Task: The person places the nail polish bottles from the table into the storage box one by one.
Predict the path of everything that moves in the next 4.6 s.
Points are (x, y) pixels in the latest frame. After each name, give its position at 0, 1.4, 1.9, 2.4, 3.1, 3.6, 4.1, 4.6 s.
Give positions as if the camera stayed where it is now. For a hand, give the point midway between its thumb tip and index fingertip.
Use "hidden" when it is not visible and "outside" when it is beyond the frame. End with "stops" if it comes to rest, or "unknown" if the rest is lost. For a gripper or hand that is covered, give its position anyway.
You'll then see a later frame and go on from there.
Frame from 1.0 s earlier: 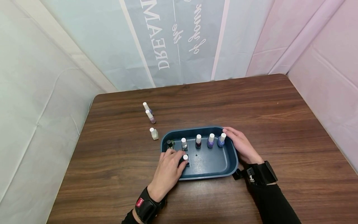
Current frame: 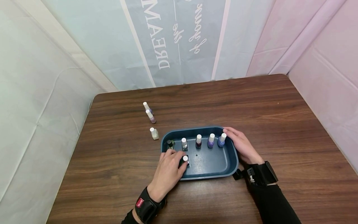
left hand: (190, 161) (156, 136) (153, 131) (154, 131) stops

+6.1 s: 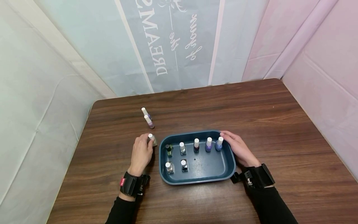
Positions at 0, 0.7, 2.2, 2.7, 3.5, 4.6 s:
pale green nail polish bottle with white cap: (153, 139) (152, 140) (156, 143) (163, 148) (175, 155) (192, 161)
left hand: (153, 139) (153, 139) (157, 143) (165, 148) (179, 155) (196, 161)

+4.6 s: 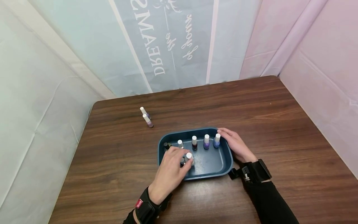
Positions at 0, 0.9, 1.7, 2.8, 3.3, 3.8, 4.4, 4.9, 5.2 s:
pale green nail polish bottle with white cap: (190, 159) (196, 161) stops
left hand: (194, 159) (200, 161) (202, 163) (201, 162) (199, 160) (175, 140) (147, 130) (147, 123) (148, 121)

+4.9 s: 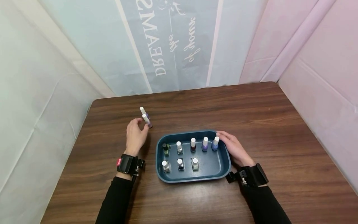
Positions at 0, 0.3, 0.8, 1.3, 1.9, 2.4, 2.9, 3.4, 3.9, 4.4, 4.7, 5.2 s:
mauve nail polish bottle with white cap: (147, 121) (147, 121) (147, 120) (147, 121) (147, 120) (147, 121) (147, 121) (147, 122) (148, 121) (151, 121) (154, 122) (160, 126)
left hand: (146, 123) (148, 121) (149, 122) (149, 122) (150, 122) (149, 122) (149, 123) (149, 123) (150, 123) (154, 123) (157, 124) (163, 129)

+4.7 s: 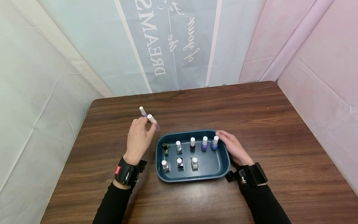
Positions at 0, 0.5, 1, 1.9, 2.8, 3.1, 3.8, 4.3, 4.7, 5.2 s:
mauve nail polish bottle with white cap: (153, 122) (159, 126) (167, 132) (184, 142) (199, 151) (203, 153) (207, 157) stops
left hand: (156, 124) (162, 129) (171, 136) (187, 147) (204, 154) (208, 156) (212, 160) stops

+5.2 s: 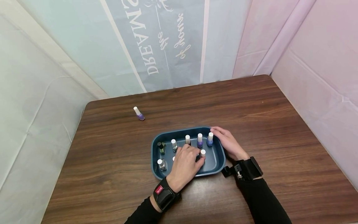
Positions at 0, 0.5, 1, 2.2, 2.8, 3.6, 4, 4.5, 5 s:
left hand: (206, 158) (206, 158) (205, 158) (185, 146) (153, 130) (139, 119) (138, 116) stops

